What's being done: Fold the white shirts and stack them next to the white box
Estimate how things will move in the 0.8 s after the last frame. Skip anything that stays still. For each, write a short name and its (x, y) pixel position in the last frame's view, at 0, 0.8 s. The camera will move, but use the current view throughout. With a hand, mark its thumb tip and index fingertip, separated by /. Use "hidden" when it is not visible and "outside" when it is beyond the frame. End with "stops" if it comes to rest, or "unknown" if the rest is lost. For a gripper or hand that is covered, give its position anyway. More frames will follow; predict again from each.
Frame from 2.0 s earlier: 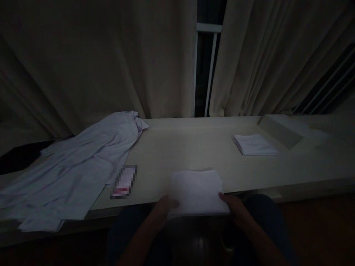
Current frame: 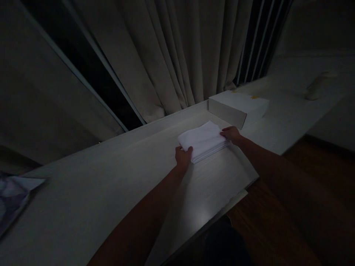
left hand: (192, 148)/(184, 147) (176, 186)/(175, 177)
right hand: (221, 134)/(222, 132) (194, 164)/(192, 155)

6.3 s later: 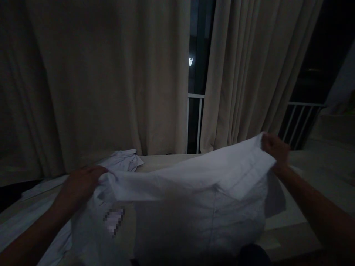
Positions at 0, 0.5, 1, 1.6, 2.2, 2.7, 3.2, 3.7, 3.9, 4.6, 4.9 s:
white long-sleeved collared shirt: (194, 214) (194, 231) (195, 228) (186, 226) (188, 223) (185, 223) (187, 218) (186, 217) stops
right hand: (261, 138)/(258, 143) (214, 191)/(214, 192) (214, 187)/(211, 186) (193, 197)/(191, 192) (194, 192)/(198, 186) (191, 203)/(188, 201) (194, 189)/(194, 180) (192, 186)/(192, 187) (190, 189)/(190, 189) (190, 193)/(188, 189) (190, 194)/(185, 188)

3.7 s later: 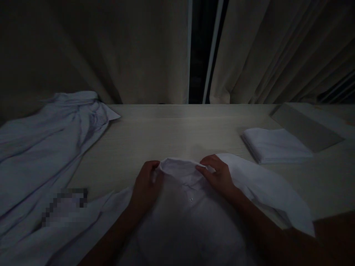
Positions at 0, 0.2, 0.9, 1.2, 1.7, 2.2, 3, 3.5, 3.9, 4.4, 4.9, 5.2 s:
white long-sleeved collared shirt: (189, 233) (189, 234) (189, 234) (187, 236) (188, 237) (187, 234) (189, 239) (188, 237) (190, 238) (190, 239) (190, 238) (193, 239)
left hand: (162, 172)/(162, 164) (172, 176)/(162, 161) (171, 181)/(173, 177) (173, 184)/(175, 181) (170, 184)/(173, 183) (161, 177)/(162, 175) (181, 181)/(183, 180) (178, 178)/(181, 180) (181, 181)/(184, 177) (185, 185)/(187, 183) (171, 176)/(166, 160) (172, 177)/(173, 167)
right hand: (199, 167)/(200, 167) (197, 173)/(195, 172) (196, 177)/(192, 173) (196, 181)/(186, 174) (199, 176)/(192, 171) (205, 171)/(203, 169) (191, 173)/(195, 180) (189, 187)/(192, 183) (196, 178)/(197, 180) (198, 173)/(198, 165) (212, 157)/(212, 159) (217, 157)/(216, 156)

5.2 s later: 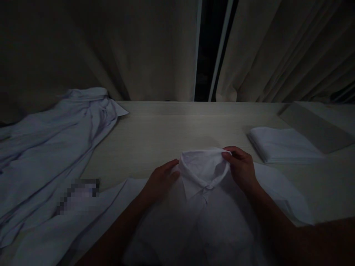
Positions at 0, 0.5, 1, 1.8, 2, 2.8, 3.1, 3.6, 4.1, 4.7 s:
white long-sleeved collared shirt: (200, 231) (200, 234) (200, 234) (192, 235) (192, 235) (195, 225) (212, 242) outside hidden hidden
left hand: (178, 171)/(180, 163) (191, 185)/(193, 182) (186, 181)/(184, 172) (175, 166)/(173, 173) (174, 165)/(172, 173) (173, 147)/(173, 146) (156, 166)/(151, 170) unknown
right hand: (224, 153)/(223, 153) (203, 175)/(203, 171) (207, 169)/(207, 168) (194, 180)/(195, 182) (195, 186)/(195, 180) (230, 157)/(230, 156) (282, 156)/(273, 144) (244, 171)/(238, 158) unknown

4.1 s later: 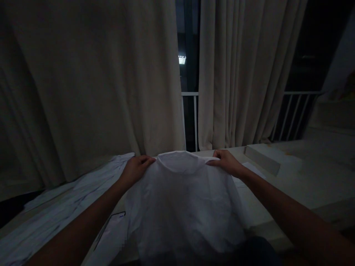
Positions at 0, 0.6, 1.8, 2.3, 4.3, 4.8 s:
white long-sleeved collared shirt: (186, 211) (185, 223) (183, 217) (184, 217) (186, 213) (187, 212)
left hand: (155, 159)/(154, 163) (154, 173)/(151, 172) (138, 162)/(140, 162) (148, 174)/(147, 177) unknown
right hand: (209, 163)/(216, 162) (215, 167)/(218, 169) (216, 159)/(218, 159) (212, 166)/(214, 167) (192, 187)/(191, 187) (191, 186)/(190, 186)

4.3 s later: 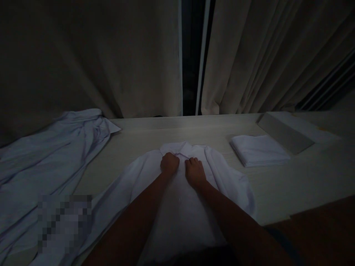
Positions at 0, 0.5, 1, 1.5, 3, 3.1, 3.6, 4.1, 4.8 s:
white long-sleeved collared shirt: (180, 201) (182, 199) (181, 198) (180, 201) (176, 211) (177, 210) (169, 209) (171, 216) (175, 243)
right hand: (189, 166)/(187, 165) (188, 166)/(186, 164) (188, 166)/(185, 164) (186, 172)/(183, 164) (180, 200)/(176, 187) unknown

